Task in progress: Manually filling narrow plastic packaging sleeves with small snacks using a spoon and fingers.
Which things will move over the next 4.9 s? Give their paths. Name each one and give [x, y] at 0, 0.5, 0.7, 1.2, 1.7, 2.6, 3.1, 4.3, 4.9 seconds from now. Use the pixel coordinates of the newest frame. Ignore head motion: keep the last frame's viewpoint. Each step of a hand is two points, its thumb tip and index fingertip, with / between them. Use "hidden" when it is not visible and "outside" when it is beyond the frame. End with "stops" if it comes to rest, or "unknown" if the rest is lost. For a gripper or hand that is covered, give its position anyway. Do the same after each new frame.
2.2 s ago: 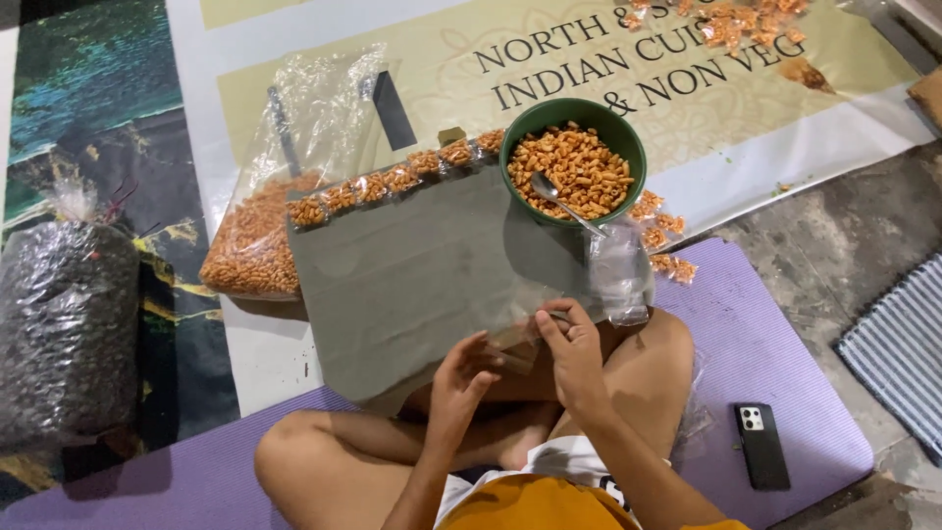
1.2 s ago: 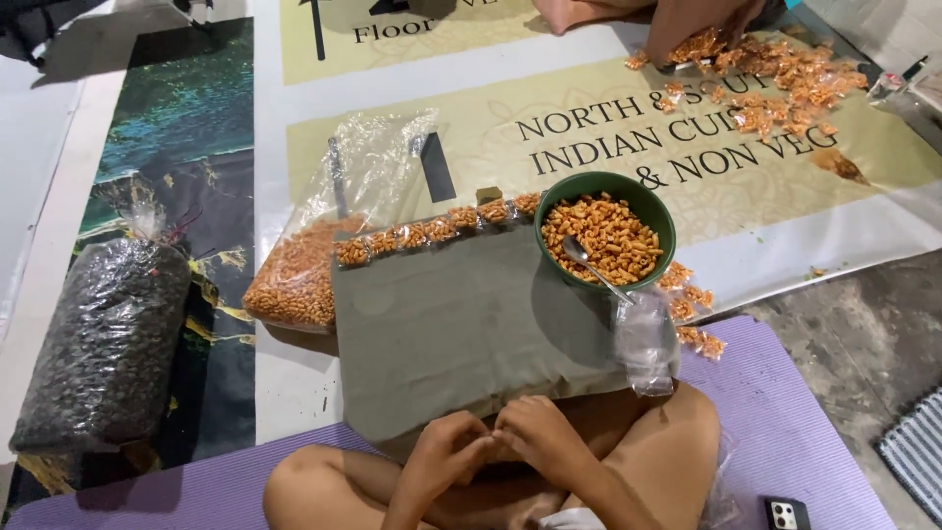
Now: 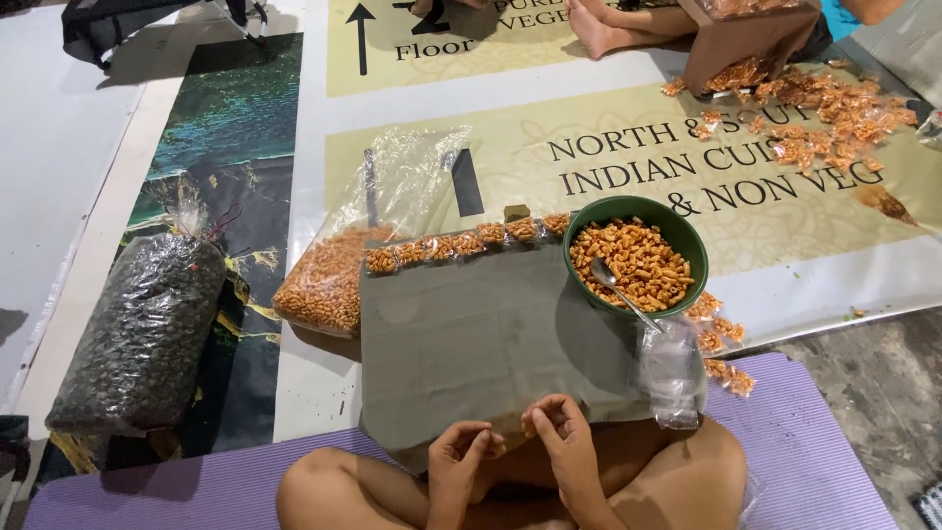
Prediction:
metal spoon: [623, 294] [623, 294] [623, 294] [623, 294] [623, 294] [634, 302] [665, 280] [724, 302] [600, 338]
small clear plastic sleeve: [509, 430] [517, 428] [515, 428] [514, 428] [518, 423] [531, 375] [534, 387] [535, 385] [526, 378]
left hand: [485, 437]/[490, 429] [487, 433]/[488, 432] [487, 432]/[488, 428] [487, 431]/[488, 426] [491, 426]/[493, 421] [503, 380]/[501, 378] [505, 382]/[504, 381] [502, 381]/[501, 379] [495, 377]/[495, 375]
right hand: [537, 416]/[536, 412] [547, 414]/[550, 389] [540, 423]/[541, 406] [536, 423]/[540, 424] [540, 422]/[544, 423] [649, 328]/[646, 317] [677, 272]/[667, 275] [784, 298]/[751, 300] [657, 315]/[625, 329]

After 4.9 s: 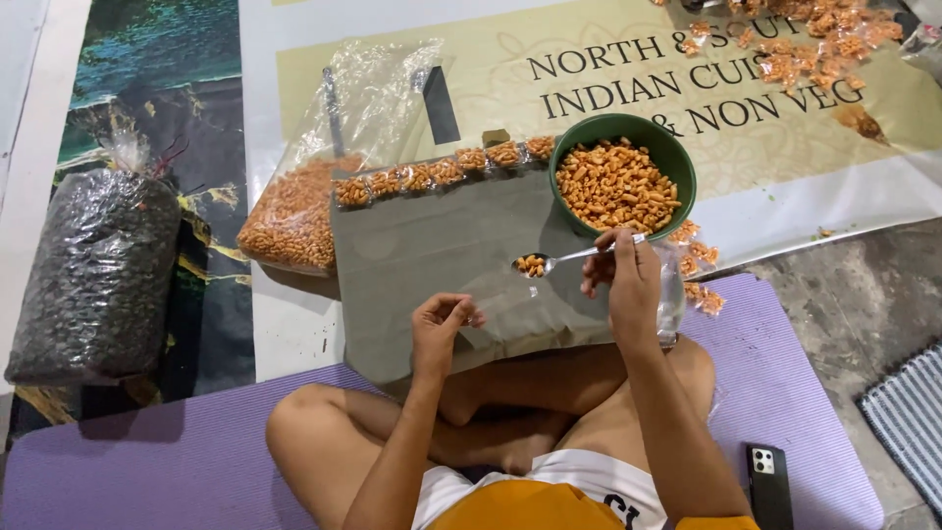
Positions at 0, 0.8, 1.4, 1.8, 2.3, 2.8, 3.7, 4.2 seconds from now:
metal spoon: [574, 255] [593, 253] [531, 278] [497, 299] [517, 292] [681, 229] [673, 227] [578, 251]
small clear plastic sleeve: [500, 299] [501, 292] [491, 299] [479, 304] [478, 298] stops
right hand: [630, 230]/[599, 246] [652, 231]/[622, 244] [550, 265]/[537, 272] [503, 308]/[497, 299] [536, 302]/[524, 305] [720, 218]/[698, 228] [727, 222]/[698, 225] [630, 230]/[603, 244]

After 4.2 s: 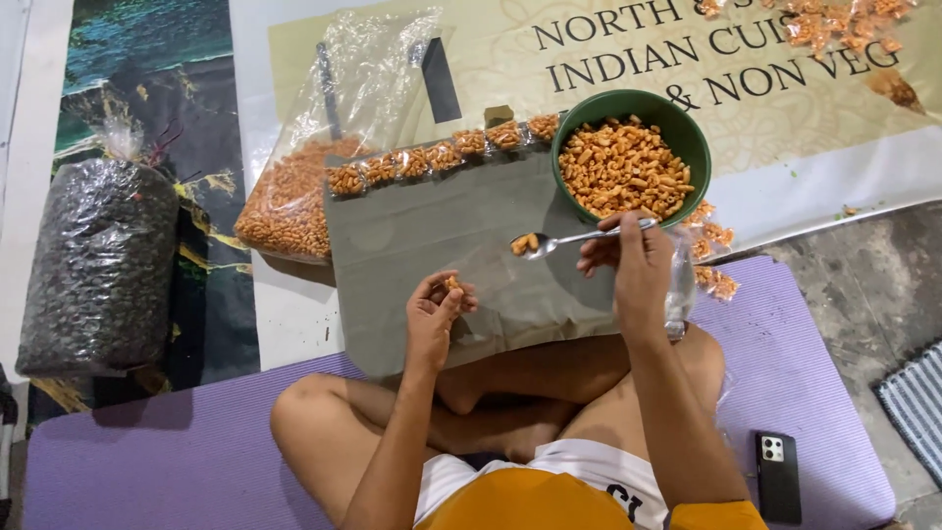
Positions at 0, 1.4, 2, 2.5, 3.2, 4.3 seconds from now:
metal spoon: [580, 237] [485, 281] [671, 215] [639, 206] [640, 216] [507, 269]
right hand: [635, 215]/[606, 230] [499, 282]/[495, 276] [703, 208]/[688, 219] [675, 207]/[656, 209] [685, 214]/[661, 217] [533, 261]/[523, 266]

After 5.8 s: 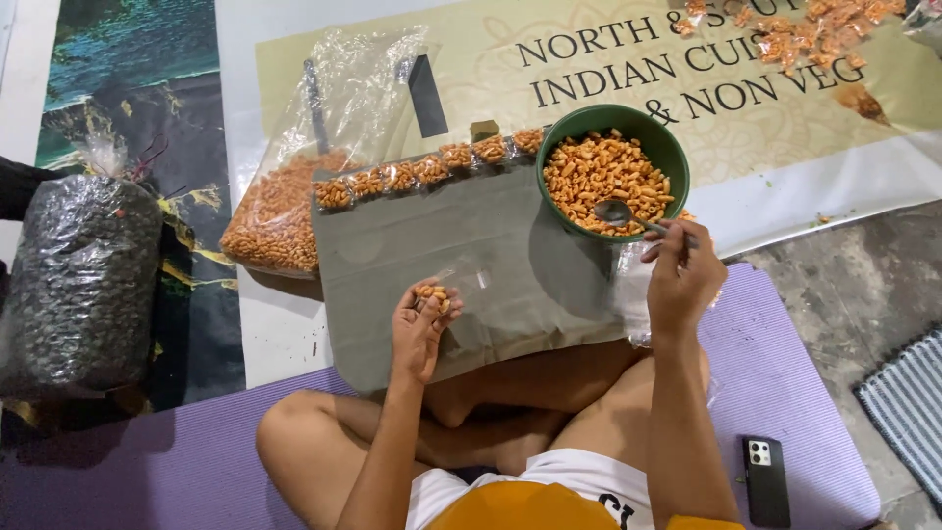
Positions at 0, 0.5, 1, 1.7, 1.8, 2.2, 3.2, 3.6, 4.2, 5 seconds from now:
metal spoon: [639, 222] [616, 222] [618, 220] [623, 222] [629, 221] [630, 217] [472, 296] [614, 241] [626, 225] [611, 226]
right hand: [680, 221]/[660, 225] [652, 223]/[630, 223] [653, 221]/[635, 222] [669, 221]/[649, 224] [674, 219]/[656, 220] [679, 211]/[658, 216] [493, 300]/[482, 298] [648, 237]/[632, 243] [669, 218]/[649, 225] [664, 212]/[642, 222]

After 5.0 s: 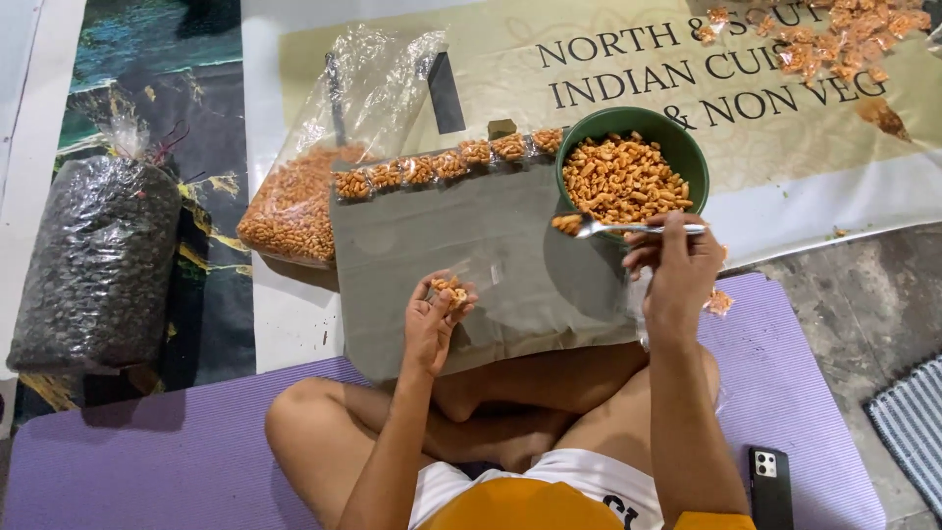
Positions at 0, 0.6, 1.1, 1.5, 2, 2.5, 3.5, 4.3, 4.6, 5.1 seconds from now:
metal spoon: [624, 227] [471, 281] [464, 280] [465, 282] [466, 285] [619, 234] [636, 221] [500, 260] [469, 277] [574, 276]
small clear plastic sleeve: [458, 286] [454, 282] [449, 282] [446, 287] [447, 287] [446, 279] [450, 281] [448, 280] [444, 278] [443, 271]
left hand: [444, 292]/[441, 275] [440, 289]/[438, 273] [434, 288]/[438, 274] [435, 289]/[437, 277] [437, 291]/[438, 276] [441, 291]/[437, 273] [434, 288]/[440, 274] [438, 288]/[443, 272] [431, 289]/[435, 273] [429, 277]/[437, 260]
right hand: [678, 214]/[655, 223] [484, 287]/[475, 284] [483, 285]/[476, 286] [486, 287]/[480, 289] [481, 285]/[474, 289] [667, 229]/[647, 233] [676, 218]/[659, 223] [527, 252]/[521, 256] [488, 279]/[484, 274] [615, 253]/[604, 255]

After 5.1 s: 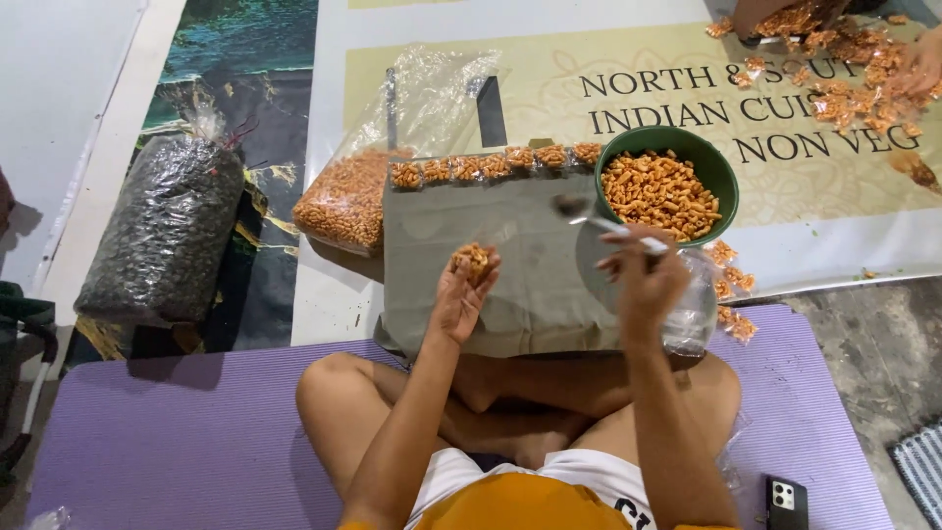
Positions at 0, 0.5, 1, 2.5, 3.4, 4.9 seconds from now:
metal spoon: [606, 225] [685, 257] [648, 223] stops
small clear plastic sleeve: [477, 256] [488, 241] [503, 295] [506, 372] [504, 365] [485, 357]
left hand: [465, 259]/[472, 247] [477, 244]/[481, 232] [512, 300]/[504, 280] [502, 366]/[503, 365] [496, 350]/[499, 343] [477, 350]/[478, 356]
right hand: [635, 235]/[626, 237] [683, 240]/[680, 246] [573, 334]/[574, 322] [523, 370]/[522, 357] [516, 349]/[513, 349] [493, 358]/[490, 347]

